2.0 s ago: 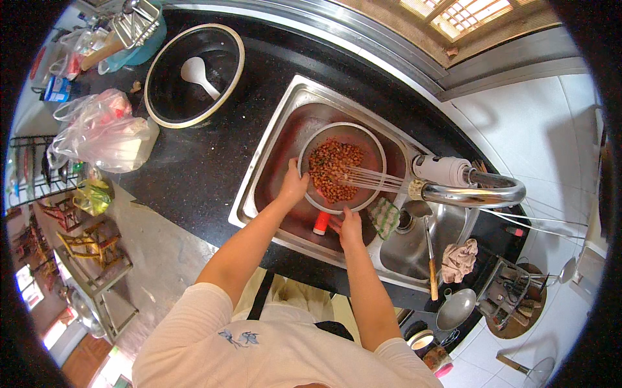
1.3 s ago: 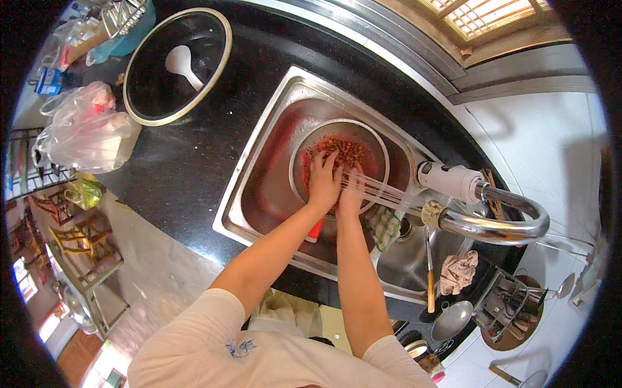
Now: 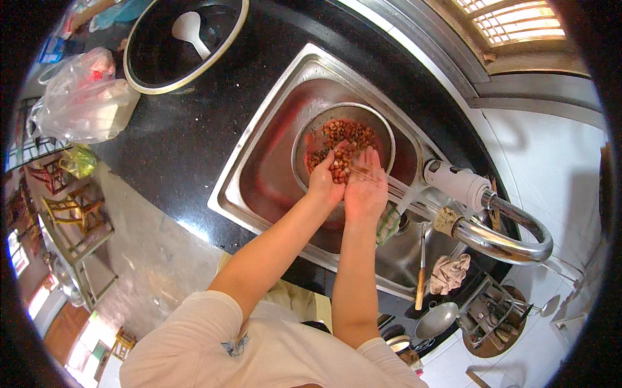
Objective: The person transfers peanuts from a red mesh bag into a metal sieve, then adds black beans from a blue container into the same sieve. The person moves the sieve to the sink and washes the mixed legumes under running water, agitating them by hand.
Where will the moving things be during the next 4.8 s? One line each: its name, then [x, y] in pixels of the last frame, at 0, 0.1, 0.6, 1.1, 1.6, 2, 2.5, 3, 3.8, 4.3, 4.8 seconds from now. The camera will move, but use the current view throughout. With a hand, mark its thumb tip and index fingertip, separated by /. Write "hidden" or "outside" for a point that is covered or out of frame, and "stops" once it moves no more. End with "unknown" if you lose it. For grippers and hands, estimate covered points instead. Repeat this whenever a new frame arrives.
mixed peanuts and black beans: [342, 150] [342, 150] [341, 145] [335, 153] [333, 144] [334, 146] [337, 147] [334, 144] [333, 139] [333, 139] [336, 151]
left hand: [331, 151]/[344, 146] [332, 149]/[347, 143] [335, 147]/[351, 143] [317, 165]/[311, 153] [331, 147]/[339, 144] [340, 148]/[350, 142] [326, 139]/[351, 140] [334, 155]/[342, 153] [345, 147]/[353, 145] [343, 147]/[352, 144] [337, 150]/[340, 140]
right hand: [381, 167]/[374, 151] [384, 167]/[377, 150] [396, 166]/[388, 146] [363, 140]/[360, 127] [345, 151]/[345, 144] [360, 145]/[352, 132] [390, 163]/[369, 141] [376, 163]/[371, 150] [458, 197]/[451, 197] [457, 193]/[452, 195] [396, 202]/[394, 197]

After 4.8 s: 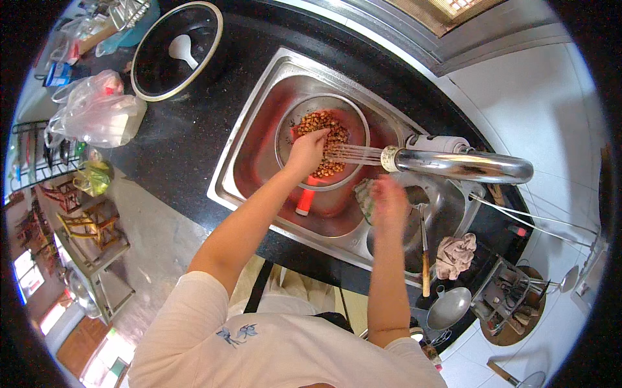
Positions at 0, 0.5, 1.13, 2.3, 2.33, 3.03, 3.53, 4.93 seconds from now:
metal sieve with red handle: [322, 142] [324, 142] [320, 152] stops
mixed peanuts and black beans: [323, 141] [324, 142] [318, 156] [326, 156] [327, 155] [325, 141] [323, 151] [315, 142]
left hand: [322, 139]/[326, 130] [312, 144]/[320, 125] [313, 151]/[327, 133] [317, 165]/[310, 139] [318, 161]/[309, 138] [326, 147]/[334, 145] [318, 165]/[303, 155] [329, 146]/[338, 139]
right hand: [384, 181]/[383, 177] [333, 180]/[335, 176] [306, 193]/[302, 190] [344, 161]/[350, 151] [343, 157]/[348, 150] [335, 152]/[337, 145] [342, 131]/[338, 124] [341, 155]/[339, 140]

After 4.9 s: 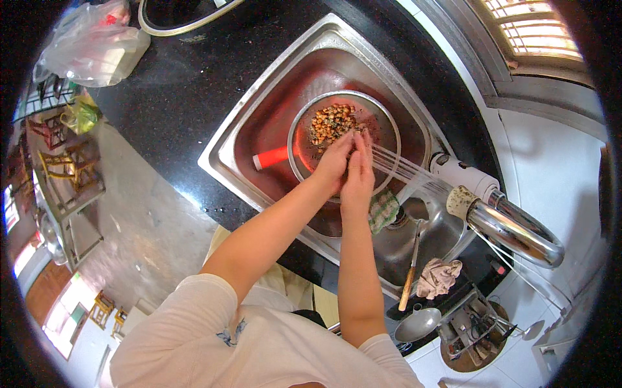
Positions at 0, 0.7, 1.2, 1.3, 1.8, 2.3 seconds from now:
mixed peanuts and black beans: [336, 129] [342, 148] [345, 135] [343, 135] [340, 145] [337, 140]
left hand: [350, 136]/[360, 131] [336, 128]/[341, 112] [349, 145]/[349, 134] [353, 156]/[355, 146] [321, 168]/[322, 137] [326, 132]/[332, 129]
right hand: [365, 152]/[364, 134] [375, 151]/[373, 139] [369, 143]/[358, 135] [372, 144]/[358, 137] [362, 144]/[365, 129] [361, 131]/[351, 130]

